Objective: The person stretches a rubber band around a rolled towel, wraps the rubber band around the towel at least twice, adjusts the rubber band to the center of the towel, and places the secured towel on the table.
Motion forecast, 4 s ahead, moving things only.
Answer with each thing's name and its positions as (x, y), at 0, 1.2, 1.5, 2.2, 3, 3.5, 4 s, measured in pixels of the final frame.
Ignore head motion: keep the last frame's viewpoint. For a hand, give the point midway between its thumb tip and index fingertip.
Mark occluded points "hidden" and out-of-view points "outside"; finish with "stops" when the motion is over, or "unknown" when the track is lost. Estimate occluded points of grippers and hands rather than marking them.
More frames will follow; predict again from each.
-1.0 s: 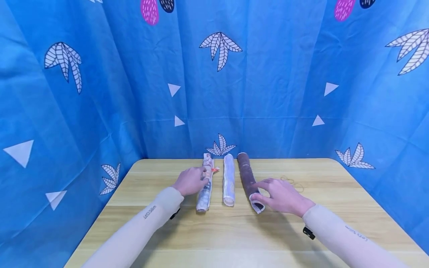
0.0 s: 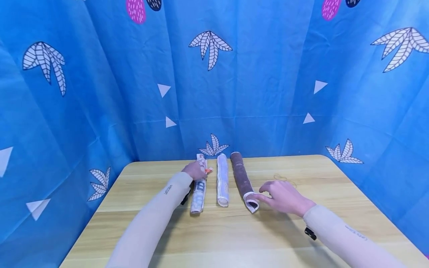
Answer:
rolled white patterned towel: (200, 185) (193, 188) (195, 190) (203, 184) (206, 188) stops
left hand: (201, 176) (196, 172) (200, 173) (203, 183) (204, 190) stops
right hand: (255, 196) (268, 194) (273, 192) (277, 193) (280, 192) (277, 191) (275, 198)

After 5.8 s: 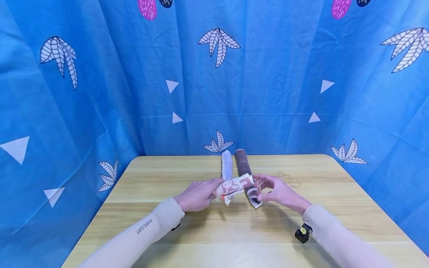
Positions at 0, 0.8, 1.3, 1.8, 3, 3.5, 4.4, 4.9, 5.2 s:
rolled white patterned towel: (222, 190) (229, 193) (229, 193) (237, 191) (222, 195) (219, 199) (220, 213) stops
thin yellow rubber band: (259, 187) (250, 177) (240, 186) hidden hidden (234, 175) (253, 182) (242, 189) hidden
left hand: (218, 190) (225, 192) (228, 191) (239, 193) (230, 184) (227, 176) (234, 190) (236, 194) (232, 197)
right hand: (253, 187) (241, 184) (236, 188) (237, 186) (235, 185) (233, 194) (245, 177) (233, 192) (233, 199)

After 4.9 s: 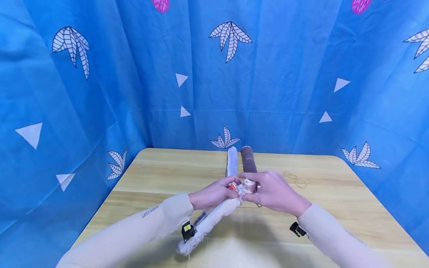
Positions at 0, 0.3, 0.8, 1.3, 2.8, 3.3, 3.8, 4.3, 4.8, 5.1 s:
rolled white patterned towel: (223, 211) (222, 210) (221, 211) (221, 210) (229, 194) (222, 201) stops
thin yellow rubber band: (246, 188) hidden hidden hidden (239, 191) (244, 177) (242, 175) (239, 172) (241, 172) (242, 178)
left hand: (240, 192) (236, 194) (234, 194) (236, 193) (235, 194) (234, 182) (232, 180) (233, 177) (233, 179) (234, 184)
right hand: (237, 190) (237, 197) (234, 199) (234, 196) (238, 186) (248, 177) (242, 181) (240, 176) (243, 171) (239, 168)

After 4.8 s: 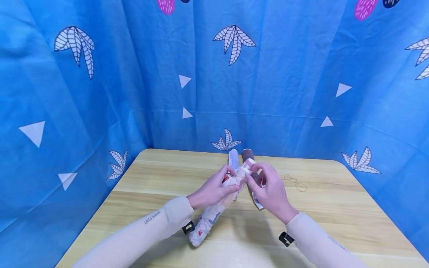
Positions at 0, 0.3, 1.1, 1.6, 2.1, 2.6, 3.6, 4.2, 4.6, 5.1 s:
rolled white patterned towel: (222, 203) (223, 202) (236, 186) (243, 188) (229, 196) (237, 189) (238, 197) (244, 199) (243, 197) (242, 194)
left hand: (235, 182) (237, 186) (240, 187) (236, 196) (235, 192) (242, 188) (244, 191) (244, 198) (244, 194) (247, 196)
right hand: (245, 174) (241, 171) (242, 177) (244, 181) (241, 186) (245, 183) stops

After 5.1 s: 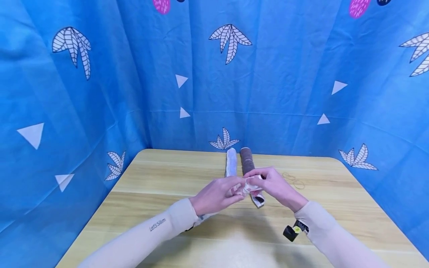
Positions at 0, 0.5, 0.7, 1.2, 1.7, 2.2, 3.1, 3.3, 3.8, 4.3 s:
left hand: (244, 193) (240, 192) (239, 193) (237, 197) (239, 191) (238, 193) (235, 196) (236, 194) (239, 187) (236, 193)

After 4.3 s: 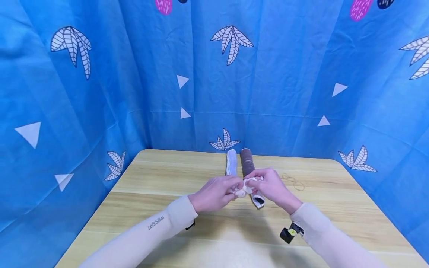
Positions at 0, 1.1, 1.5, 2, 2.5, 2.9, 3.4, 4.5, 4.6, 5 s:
rolled white patterned towel: (238, 192) (231, 190) (235, 187) (243, 188) (233, 190) (229, 190) (229, 195) (231, 196) stops

